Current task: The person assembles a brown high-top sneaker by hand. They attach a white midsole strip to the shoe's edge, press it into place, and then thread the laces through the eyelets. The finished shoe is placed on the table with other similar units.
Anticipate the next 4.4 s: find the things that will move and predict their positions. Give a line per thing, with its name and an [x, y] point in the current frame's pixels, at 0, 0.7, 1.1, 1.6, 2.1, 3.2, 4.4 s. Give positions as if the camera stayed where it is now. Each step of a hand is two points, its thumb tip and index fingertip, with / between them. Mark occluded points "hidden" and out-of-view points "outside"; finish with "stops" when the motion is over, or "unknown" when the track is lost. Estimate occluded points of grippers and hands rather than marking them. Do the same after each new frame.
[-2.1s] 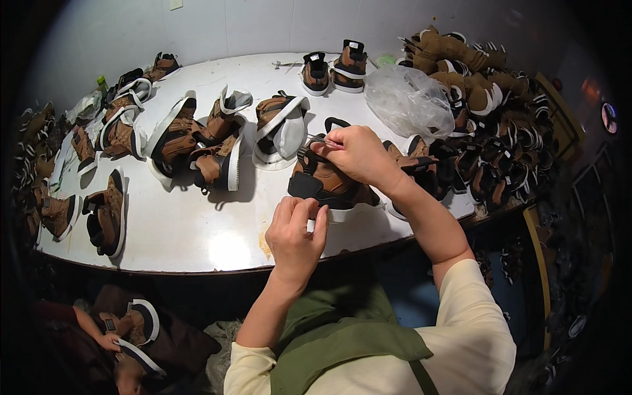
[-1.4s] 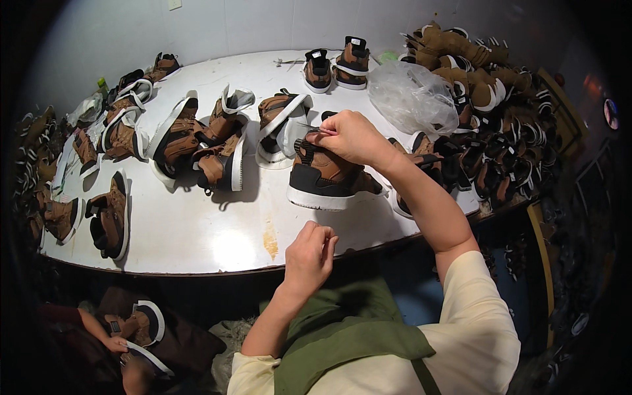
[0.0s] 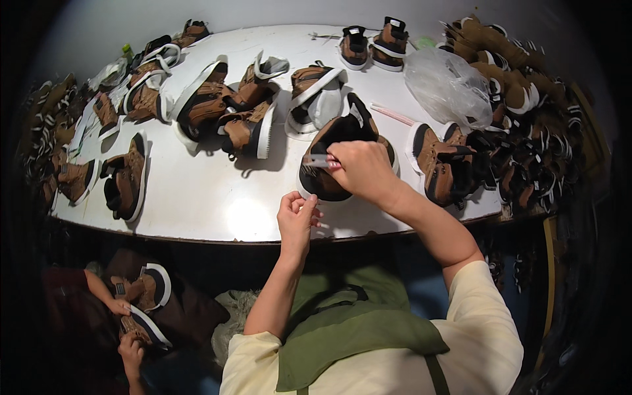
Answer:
brown high-top sneaker upper with white edge strip: [346, 148] [329, 158] [341, 171] [366, 150] [362, 156] [322, 171] [298, 169]
small metal thread snips: [324, 161] [311, 178] [361, 172] [399, 167] hidden [366, 180] [357, 195]
left hand: [313, 195]/[308, 195] [308, 198]/[294, 186] [317, 189]/[301, 173] [339, 163]/[338, 165] [347, 185]/[343, 190] [321, 223]/[318, 211] [312, 213]/[311, 214]
right hand: [328, 162]/[338, 161] [316, 175]/[321, 174] [373, 164]/[364, 160] [393, 167]/[389, 165] [392, 172]/[389, 175] [361, 180]/[358, 179] [345, 204]/[347, 188]

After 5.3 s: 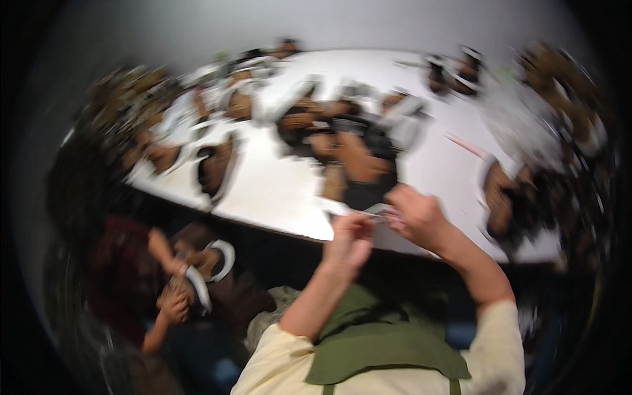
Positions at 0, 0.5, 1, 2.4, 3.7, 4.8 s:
brown high-top sneaker upper with white edge strip: [357, 166] [360, 171] [364, 172] [390, 187] [427, 185] [416, 193]
small metal thread snips: [387, 212] hidden hidden [424, 225] [434, 220] [440, 207]
left hand: [365, 214]/[361, 215] [379, 193]/[381, 202] [383, 226]/[377, 224] [384, 242]/[384, 222] [400, 226]/[390, 216] [401, 232]/[390, 225]
right hand: [396, 213]/[396, 202] [402, 206]/[398, 203] [400, 220]/[393, 206] [417, 212]/[421, 224] [443, 191]/[443, 207] [425, 218]/[432, 205]

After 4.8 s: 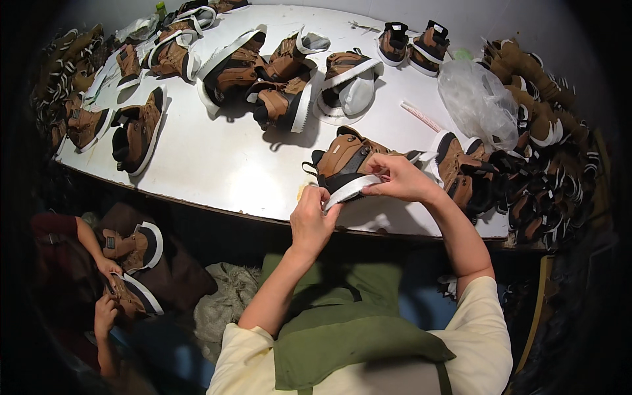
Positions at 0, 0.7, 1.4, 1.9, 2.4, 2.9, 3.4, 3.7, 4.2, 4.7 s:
brown high-top sneaker upper with white edge strip: [354, 163] [355, 161] [365, 168] [368, 169] [368, 169] [367, 168] [367, 165] [368, 166] [369, 173] [372, 168]
small metal thread snips: [382, 178] [359, 188] [368, 201] [374, 211] [391, 201] [368, 190] [354, 197] [354, 198] [369, 200] [383, 203]
left hand: [339, 206]/[326, 198] [339, 208]/[329, 200] [333, 204]/[332, 198] [335, 208]/[334, 208] [342, 192]/[339, 193] [339, 190]/[339, 192] [343, 190]/[342, 194] [344, 190]/[344, 193] [329, 236]/[317, 247] [338, 209]/[336, 206]
right hand: [366, 190]/[373, 176] [360, 200]/[368, 185] [369, 200]/[363, 197] [377, 198]/[374, 196] [379, 205]/[380, 193] [369, 201]/[368, 182] [359, 204]/[357, 188] [364, 201]/[367, 198] [412, 177]/[413, 181] [365, 192]/[370, 207]

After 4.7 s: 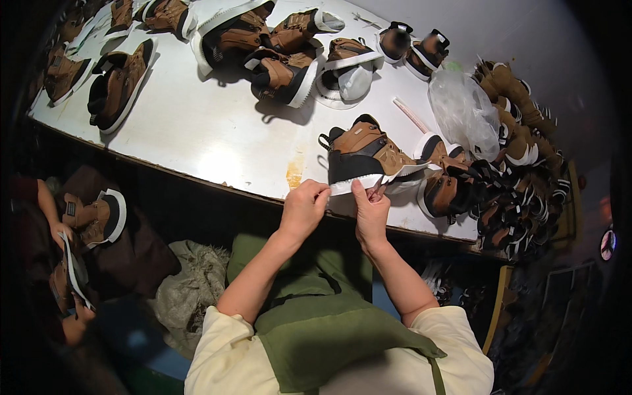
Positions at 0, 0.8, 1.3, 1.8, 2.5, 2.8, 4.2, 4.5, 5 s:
brown high-top sneaker upper with white edge strip: [367, 155] [374, 173] stops
small metal thread snips: [376, 191] [390, 205] [398, 213] [387, 216] [354, 219] [349, 221] [348, 222] [348, 222] [438, 217]
left hand: [328, 191]/[326, 189] [349, 209]/[344, 203] [345, 215]/[343, 213] [344, 223]/[340, 211] [340, 221]/[338, 218] [340, 219]/[339, 217] [339, 219]/[337, 218] [339, 219]/[338, 218] [327, 229]/[320, 231]
right hand: [360, 178]/[363, 194] [391, 193]/[387, 209] [388, 206]/[381, 217] [386, 228]/[389, 210] [366, 232]/[364, 211] [361, 231]/[356, 209] [363, 230]/[358, 209] [364, 230]/[357, 209] [413, 206]/[417, 201]

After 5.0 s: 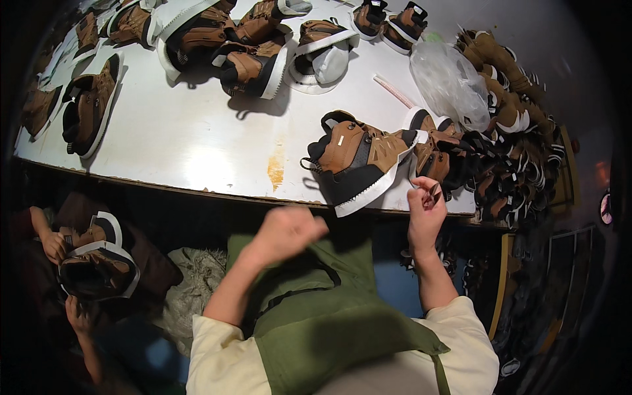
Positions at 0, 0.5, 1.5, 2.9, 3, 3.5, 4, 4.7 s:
brown high-top sneaker upper with white edge strip: [359, 161] [371, 164] [372, 154] [376, 157] [375, 157] [372, 156] [374, 156] [353, 159]
small metal thread snips: [432, 197] [423, 204] [404, 219] [379, 210] [378, 209] [376, 205] [378, 208] [367, 202]
left hand: [316, 222]/[309, 225] [349, 193]/[338, 170] [364, 217]/[364, 199] [365, 217]/[367, 198] [364, 217]/[366, 198] [365, 214]/[365, 198] [365, 213]/[365, 197] [332, 195]/[327, 183]
right hand: [403, 187]/[407, 182] [391, 174]/[379, 162] [380, 208]/[383, 195] [374, 215]/[390, 194] [373, 215]/[390, 195] [375, 213]/[387, 196] [375, 219]/[385, 205] [361, 205]/[370, 182]

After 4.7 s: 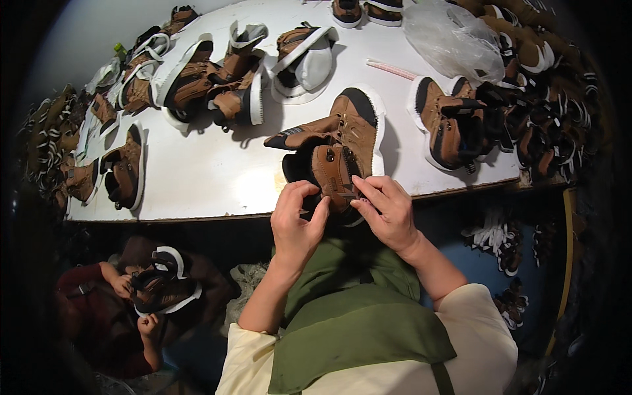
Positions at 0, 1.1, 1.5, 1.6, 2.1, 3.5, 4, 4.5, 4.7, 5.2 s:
brown high-top sneaker upper with white edge strip: [338, 158] [319, 154] [318, 150] [318, 150] [320, 148] [327, 158] [356, 140] [383, 137] [378, 141] [393, 128]
small metal thread snips: [359, 198] [327, 195] [319, 201] [319, 200] hidden hidden hidden hidden hidden hidden
left hand: [322, 199]/[313, 189] [308, 199]/[306, 195] [307, 198]/[305, 196] [307, 199]/[305, 197] [307, 198]/[305, 198] [303, 250]/[297, 252] [374, 230]/[378, 211] [345, 212]/[343, 199] [357, 214]/[361, 205] [443, 228]/[449, 209]
right hand: [356, 202]/[356, 178] [338, 200]/[332, 181] [336, 202]/[328, 186] [335, 203]/[326, 187] [328, 203]/[323, 192] [393, 134]/[394, 137] [412, 152]/[396, 146] [437, 160]/[419, 143] [429, 158]/[411, 143] [426, 158]/[408, 148]

